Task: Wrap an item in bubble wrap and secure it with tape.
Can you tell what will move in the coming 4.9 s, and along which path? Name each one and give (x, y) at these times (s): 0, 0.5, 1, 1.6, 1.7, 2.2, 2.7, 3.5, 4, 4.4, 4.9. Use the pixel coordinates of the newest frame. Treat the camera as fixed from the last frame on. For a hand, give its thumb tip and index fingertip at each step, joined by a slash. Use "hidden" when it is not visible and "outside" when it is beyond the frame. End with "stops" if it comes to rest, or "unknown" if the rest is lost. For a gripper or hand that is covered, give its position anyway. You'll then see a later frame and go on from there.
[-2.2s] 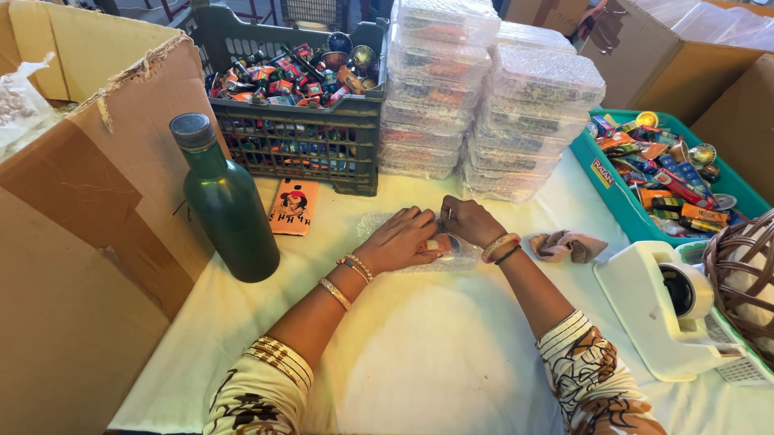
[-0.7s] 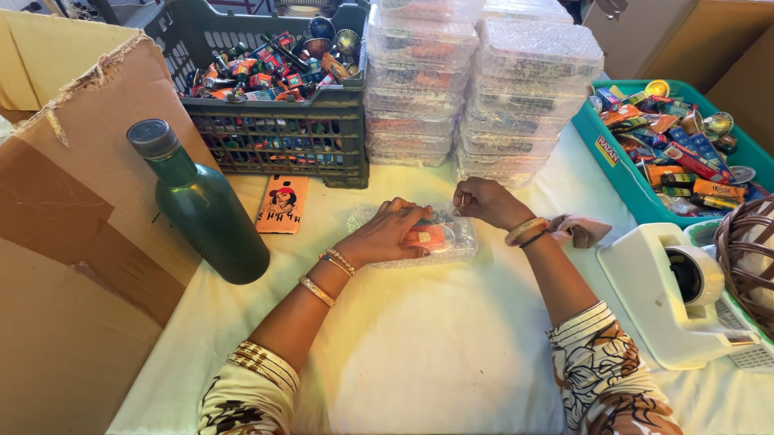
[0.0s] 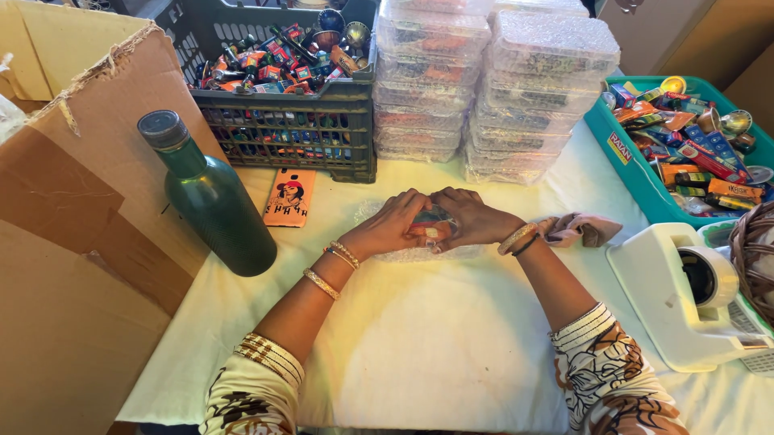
strip of clear tape: hidden hidden hidden hidden hidden hidden hidden (741, 301) (733, 331) (742, 338) (741, 342)
left hand: (427, 245)/(427, 209) (402, 252)/(404, 209) (400, 241)/(403, 209) (402, 245)/(404, 213) (403, 246)/(404, 215) (403, 249)/(405, 217) (401, 248)/(403, 219) stops
right hand: (437, 253)/(430, 204) (434, 254)/(423, 206) (412, 259)/(408, 207) (419, 257)/(409, 213) (418, 246)/(409, 211) (552, 230)/(552, 210) (751, 300)/(763, 302) (759, 313)/(759, 308) (753, 354)/(771, 359) (749, 360)/(751, 366) (747, 359)/(747, 365)

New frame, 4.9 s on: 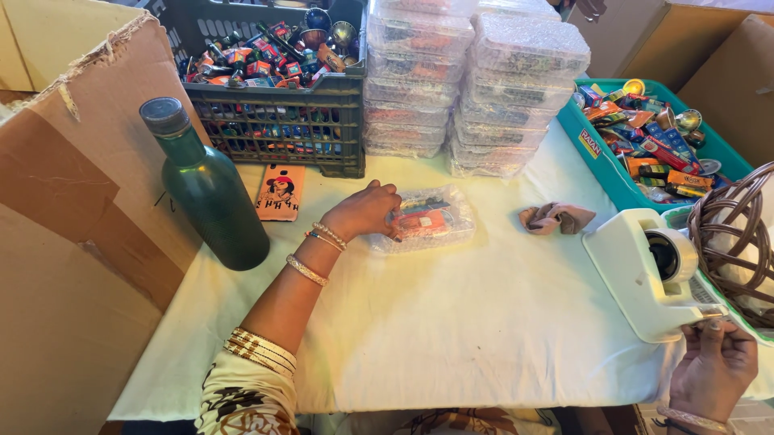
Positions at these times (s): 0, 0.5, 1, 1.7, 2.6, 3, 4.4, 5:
bubble-wrapped clear plastic box: (418, 220) (419, 221) (417, 221) (412, 221) (421, 219) (423, 220) (411, 210) (424, 164)
strip of clear tape: (708, 315) (637, 314) (417, 193) (408, 189) hidden hidden hidden hidden
left hand: (393, 242)/(392, 214) (394, 243)/(392, 214) (397, 241)/(395, 215) (398, 239)/(400, 200) (400, 240)/(406, 200) (406, 238)/(420, 205) (399, 235)/(412, 183) (412, 177)/(408, 158)
right hand: (713, 330)/(713, 335) (643, 311)/(644, 319) (419, 191)/(426, 191) (404, 204)/(411, 183) (445, 201)/(437, 189) (446, 207)/(427, 203) (419, 250)/(413, 186) (403, 194)/(460, 142)

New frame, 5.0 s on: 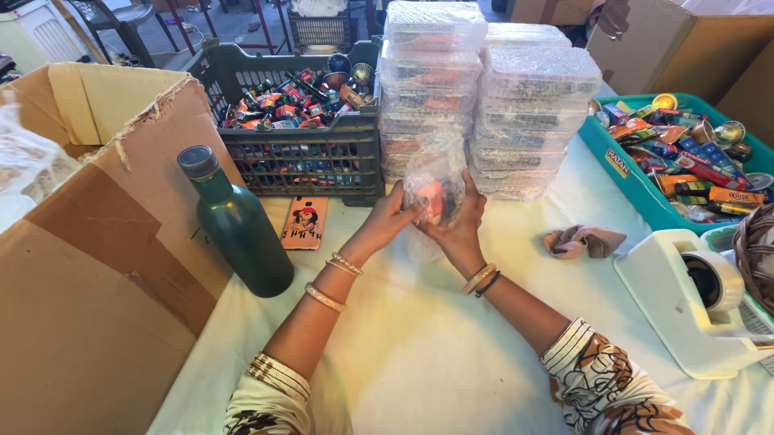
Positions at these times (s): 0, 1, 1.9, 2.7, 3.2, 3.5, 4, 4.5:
bubble-wrapped clear plastic box: (433, 193) (427, 217) (433, 229) stops
left hand: (423, 207)/(419, 188) (410, 207)/(410, 174) (425, 212)/(434, 206) (428, 213)/(439, 186) (425, 206)/(434, 195) (426, 205)/(431, 188) (415, 190)/(417, 179) (414, 195)/(410, 192)
right hand: (413, 224)/(467, 171) (449, 191)/(454, 178) (450, 206)/(448, 164) (455, 206)/(448, 197) (448, 232)/(443, 212) (441, 231)/(430, 211) (437, 234)/(421, 215) (437, 236)/(421, 214)

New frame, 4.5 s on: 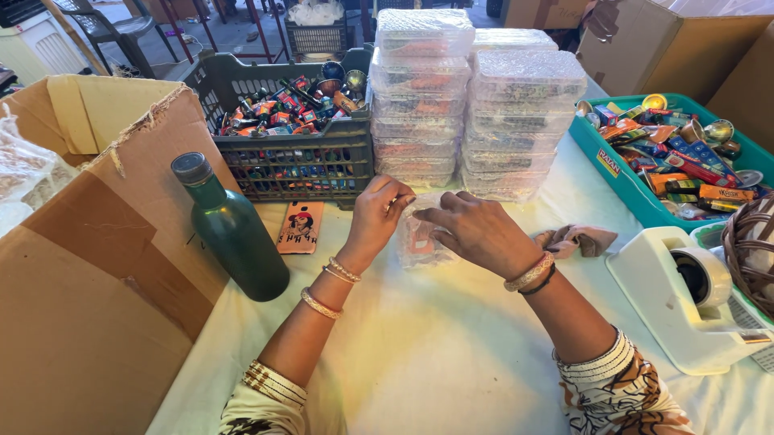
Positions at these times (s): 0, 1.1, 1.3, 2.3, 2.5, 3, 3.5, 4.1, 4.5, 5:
strip of clear tape: hidden hidden hidden hidden hidden hidden (736, 307) (751, 301) (767, 328) (737, 353)
left hand: (411, 197)/(407, 194) (411, 213)/(427, 197) (412, 217)/(431, 198) (417, 222)/(433, 215) (416, 223)/(439, 207) (417, 223)/(441, 201) stops
right hand: (434, 237)/(418, 216) (448, 218)/(442, 200) (450, 212)/(444, 201) (456, 216)/(443, 217) (450, 217)/(449, 209) (713, 277)/(730, 284) (751, 312)/(757, 315) outside/(770, 322) outside (738, 364)/(736, 369)

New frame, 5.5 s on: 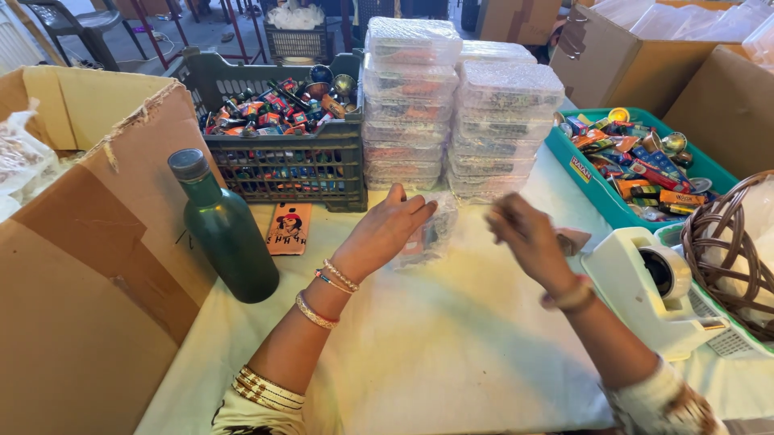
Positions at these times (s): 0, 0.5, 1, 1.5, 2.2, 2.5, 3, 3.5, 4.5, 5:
strip of clear tape: (492, 215) (437, 202) (439, 204) (436, 202) hidden hidden hidden hidden hidden hidden
left hand: (414, 227)/(434, 203) (416, 229)/(424, 218) (415, 229)/(424, 217) (414, 225)/(421, 213) (411, 220)/(429, 192) (410, 219)/(429, 184) (391, 211)/(390, 177) (412, 218)/(404, 196) (403, 212)/(397, 203) (409, 225)/(405, 204)
right hand: (491, 218)/(496, 220) (437, 203)/(447, 198) (442, 208)/(440, 199) (445, 222)/(435, 202) (470, 199)/(468, 183) (420, 202)/(423, 180) (408, 207)/(410, 198) (418, 199)/(421, 193) (413, 221)/(410, 201) (415, 219)/(415, 207)

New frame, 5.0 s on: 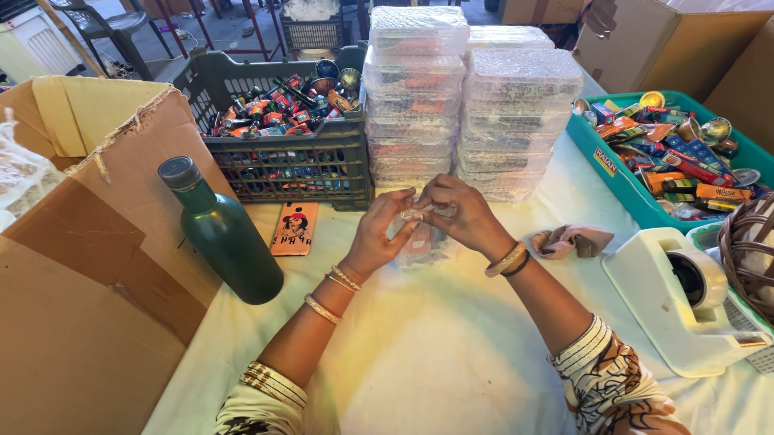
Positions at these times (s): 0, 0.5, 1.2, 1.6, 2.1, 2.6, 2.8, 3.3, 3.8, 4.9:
bubble-wrapped clear plastic box: (420, 232) (436, 231) (451, 256) (448, 260) (450, 260) (447, 250) stops
strip of clear tape: hidden hidden hidden (731, 321) (756, 336) (755, 357) (751, 358) (599, 328) (485, 271) (482, 267)
left hand: (415, 225)/(410, 203) (432, 233)/(429, 212) (464, 282)/(476, 276) (469, 297)/(477, 291) (468, 306)/(476, 299) (459, 281)/(470, 271) (460, 280)/(470, 270) (464, 280)/(472, 275) (467, 282)/(468, 279) (462, 280)/(478, 267)
right hand: (421, 219)/(421, 207) (505, 187)/(514, 170) (744, 333)/(756, 329) (749, 327)/(756, 330) outside (758, 373)/(770, 376) (756, 370)/(755, 377) (614, 326)/(611, 319) (494, 266)/(490, 267) (482, 272)/(487, 256)

